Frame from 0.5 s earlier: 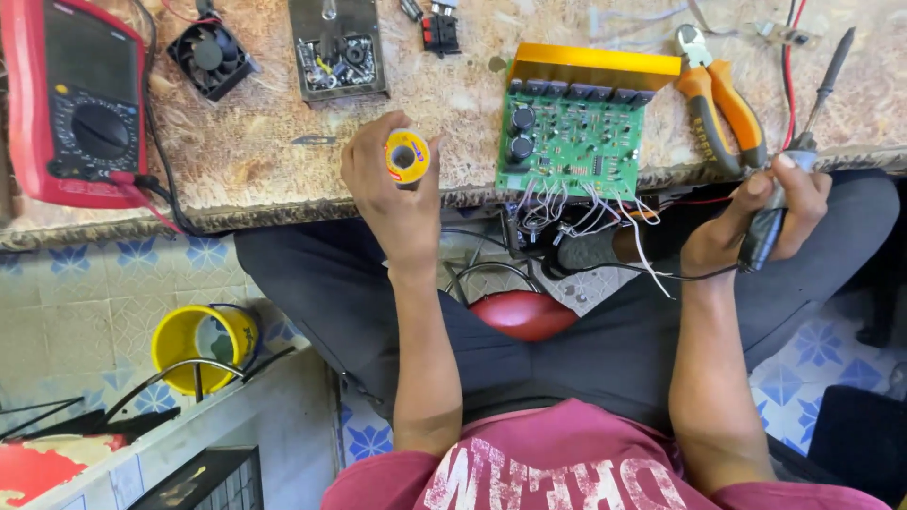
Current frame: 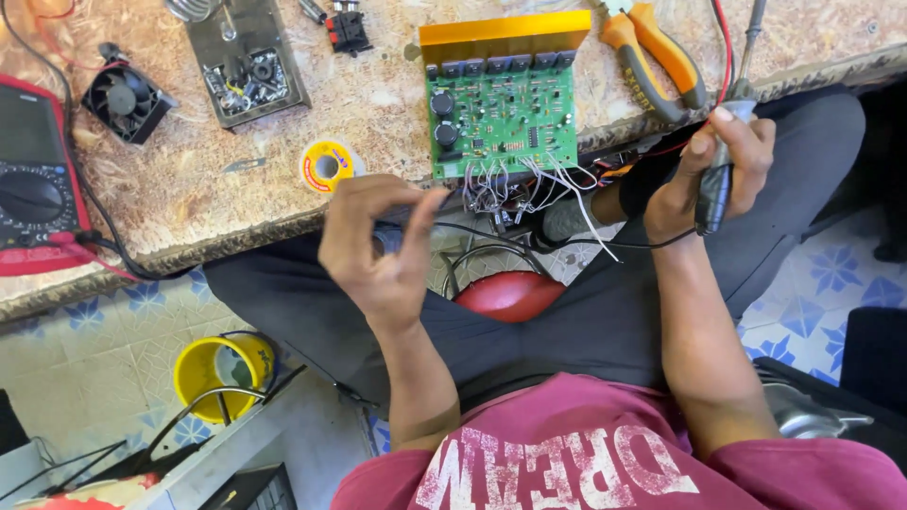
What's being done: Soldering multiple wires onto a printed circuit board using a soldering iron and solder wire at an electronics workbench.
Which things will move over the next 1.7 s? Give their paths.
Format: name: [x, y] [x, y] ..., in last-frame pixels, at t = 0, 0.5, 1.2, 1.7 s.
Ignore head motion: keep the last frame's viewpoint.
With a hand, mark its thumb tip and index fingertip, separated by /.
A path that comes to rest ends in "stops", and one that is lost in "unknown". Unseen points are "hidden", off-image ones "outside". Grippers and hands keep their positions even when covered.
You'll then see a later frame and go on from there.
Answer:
grey soldering iron: [735, 113] [734, 125] [709, 138] [701, 139]
white wire: [590, 224] [590, 224] [551, 197] [540, 168]
left hand: [442, 186]/[416, 200] [595, 242]/[589, 202] [545, 243]/[562, 232] [511, 184]/[524, 168]
right hand: [711, 140]/[716, 123] [703, 151]/[712, 129] [676, 170]/[687, 136] [668, 165]/[678, 136]

